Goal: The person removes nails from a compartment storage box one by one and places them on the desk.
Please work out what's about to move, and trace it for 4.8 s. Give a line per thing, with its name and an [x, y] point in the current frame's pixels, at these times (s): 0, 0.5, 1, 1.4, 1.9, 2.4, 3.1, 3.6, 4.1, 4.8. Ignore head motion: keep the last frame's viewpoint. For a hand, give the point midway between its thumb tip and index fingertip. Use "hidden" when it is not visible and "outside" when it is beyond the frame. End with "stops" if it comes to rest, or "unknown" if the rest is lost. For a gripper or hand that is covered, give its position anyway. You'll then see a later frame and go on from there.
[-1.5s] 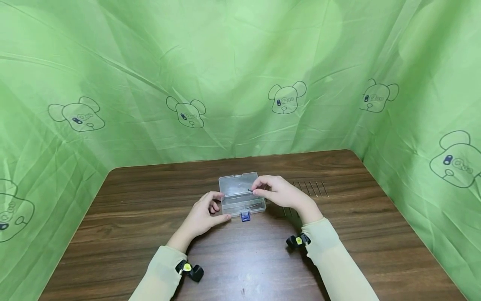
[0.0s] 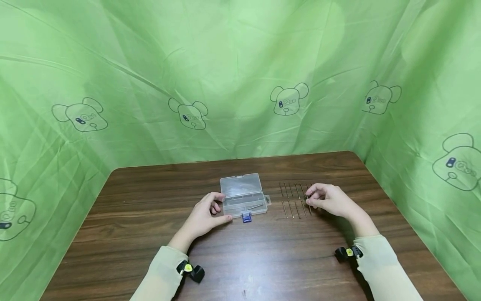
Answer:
right hand: [308, 201] [309, 206] [308, 205] [309, 201] [294, 195] [273, 188] [251, 206] [252, 209] stops

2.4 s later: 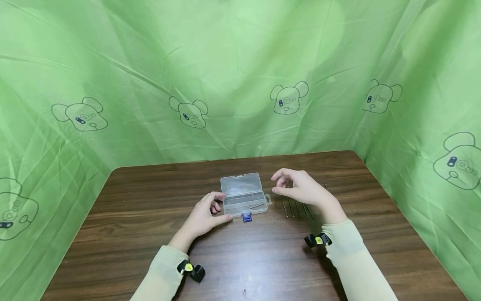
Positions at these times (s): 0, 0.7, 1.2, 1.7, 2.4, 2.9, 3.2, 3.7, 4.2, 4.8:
thin metal nail: [255, 206] hidden hidden hidden hidden hidden hidden [249, 208] [248, 193] [289, 184]
right hand: [273, 188] [252, 205] [252, 208] [253, 210] [254, 211] [254, 210] [254, 210] [252, 206] [255, 194] [289, 185]

